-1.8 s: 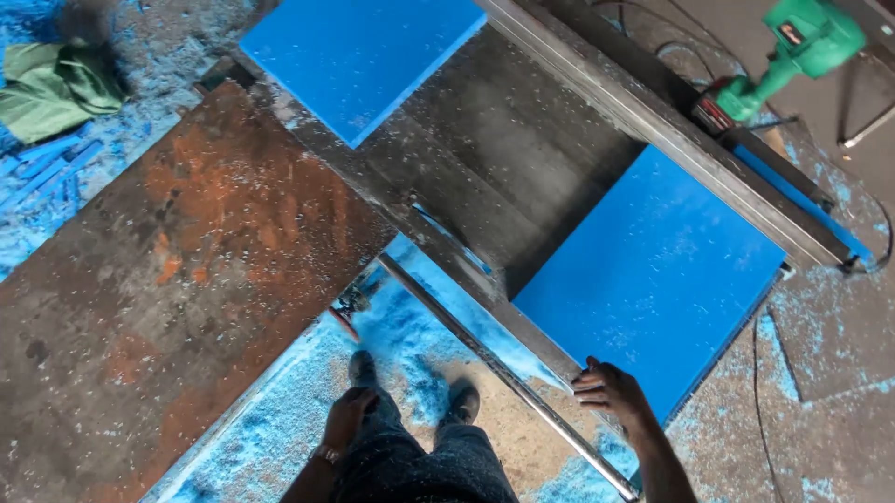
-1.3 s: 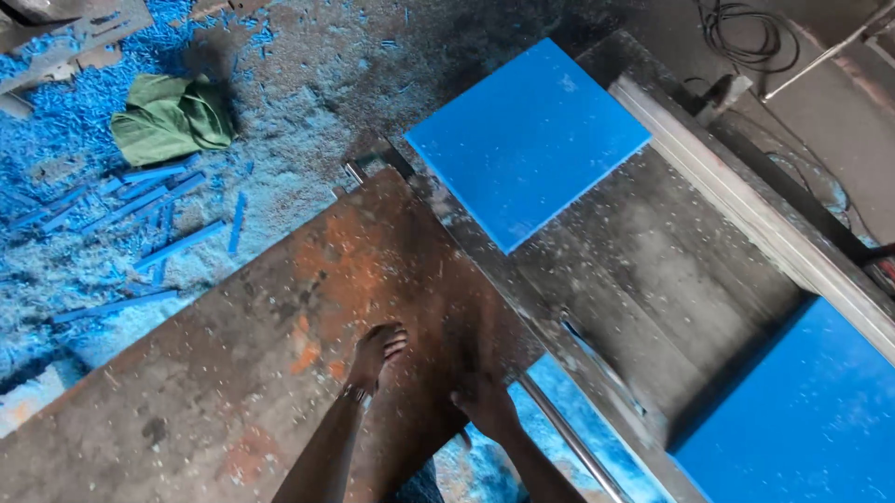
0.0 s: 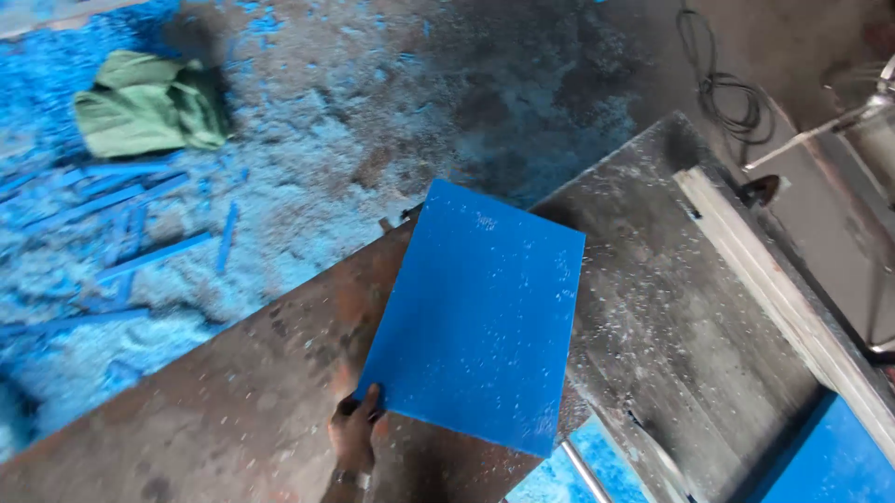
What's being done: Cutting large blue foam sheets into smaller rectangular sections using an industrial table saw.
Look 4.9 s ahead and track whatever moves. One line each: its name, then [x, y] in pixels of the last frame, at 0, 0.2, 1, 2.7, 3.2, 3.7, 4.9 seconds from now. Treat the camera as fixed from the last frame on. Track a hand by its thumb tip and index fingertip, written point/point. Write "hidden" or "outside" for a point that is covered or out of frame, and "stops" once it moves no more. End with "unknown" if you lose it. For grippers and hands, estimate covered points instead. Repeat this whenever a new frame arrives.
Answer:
blue foam sheet: [478, 316] [311, 446] outside hidden hidden hidden hidden
blue foam sheet: [846, 464] [846, 464] [846, 464] [846, 464] [846, 464] [846, 464] outside
left hand: [368, 392]/[365, 394] outside outside outside outside outside outside

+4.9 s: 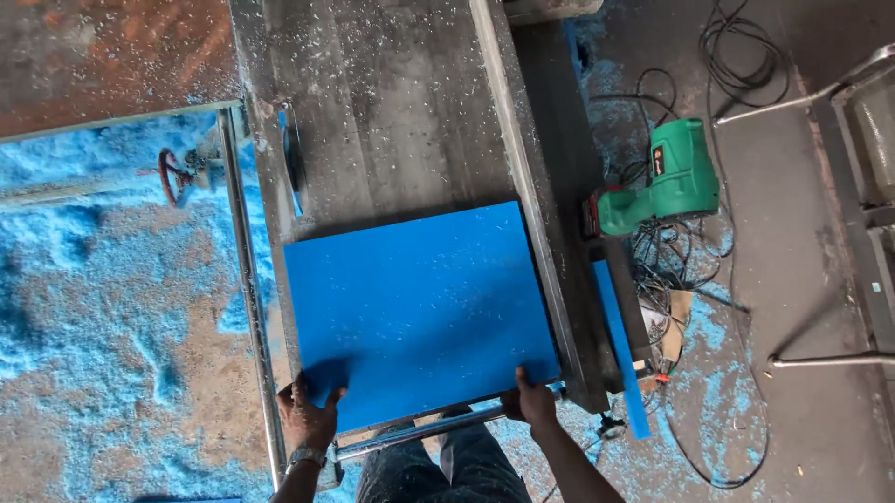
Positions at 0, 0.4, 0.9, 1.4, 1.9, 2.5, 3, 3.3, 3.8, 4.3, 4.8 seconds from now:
blue foam sheet: [420, 313] [408, 312] [403, 302] [411, 314] [430, 295] [425, 282] [418, 286] [417, 284] [416, 278] [414, 269] [414, 261]
left hand: [344, 389]/[300, 372] [337, 389]/[294, 372] [339, 386]/[292, 374] [327, 355]/[296, 354] [337, 332]/[305, 330] [336, 319]/[302, 319] [429, 381]/[408, 318] [429, 372]/[411, 317] [424, 372]/[410, 311] [421, 362]/[408, 303] [423, 356]/[406, 294]
right hand: [517, 372]/[521, 396] [494, 321]/[508, 308] [502, 239]/[526, 239] [521, 397]/[508, 412] [532, 356]/[524, 380] [525, 342]/[530, 380] [468, 370]/[479, 310] [469, 368]/[480, 310] [472, 362]/[478, 306] [470, 353]/[477, 297] [466, 345]/[474, 289]

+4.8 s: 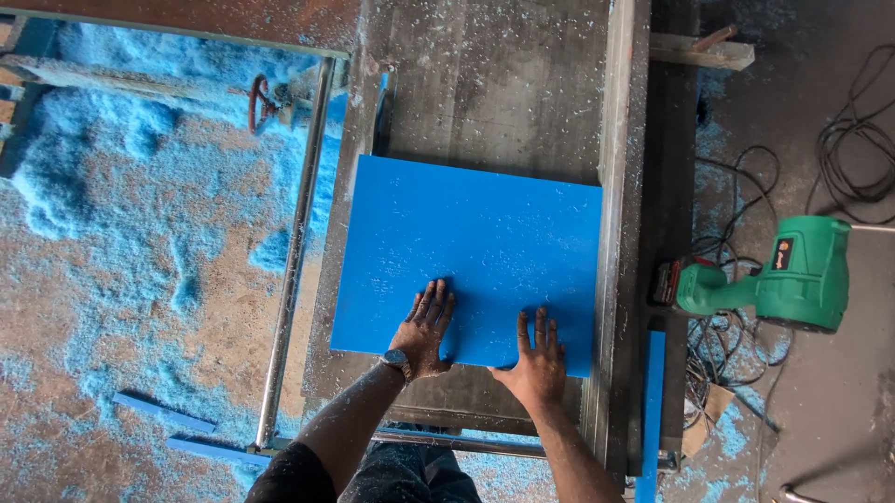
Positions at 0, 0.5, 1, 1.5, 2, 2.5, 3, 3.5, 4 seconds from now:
blue foam sheet: [471, 264] [467, 255] [470, 244] [472, 232] [473, 220] [474, 206] [476, 191] [476, 176] [480, 159]
left hand: [445, 361]/[451, 294] [449, 345]/[450, 283] [448, 335]/[451, 270] [453, 325]/[452, 258] [449, 315]/[454, 246] [451, 298]/[456, 232] [453, 284]/[458, 218] [455, 271]/[459, 203] [457, 257]/[462, 186]
right hand: [492, 366]/[521, 312] [491, 353]/[522, 303] [491, 340]/[523, 289] [494, 329]/[524, 278] [495, 317]/[524, 264] [499, 303]/[527, 248] [499, 289]/[528, 234] [499, 274]/[529, 219] [501, 260]/[529, 204]

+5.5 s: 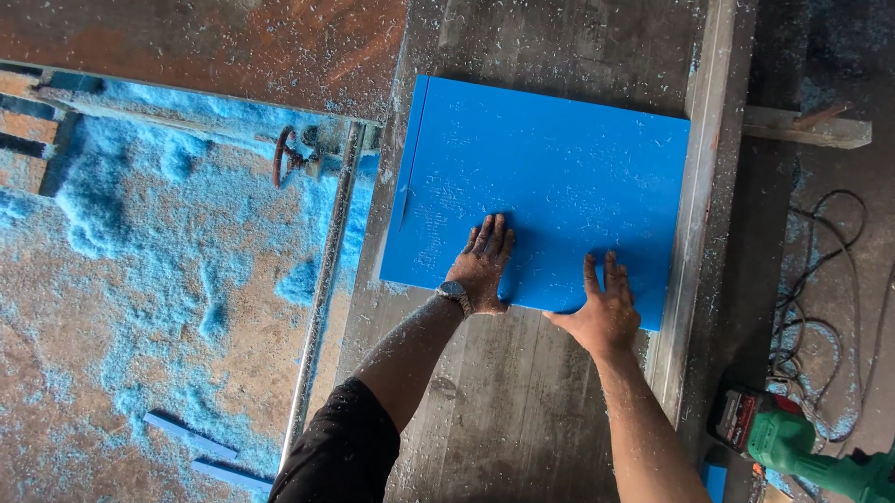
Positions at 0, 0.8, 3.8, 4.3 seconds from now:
blue foam sheet: [538, 200] [541, 169] outside outside
left hand: [499, 294]/[513, 229] [508, 277]/[514, 199] unknown
right hand: [552, 315]/[590, 256] [556, 283]/[592, 224] [328, 369]/[358, 370] [57, 183]/[39, 179]

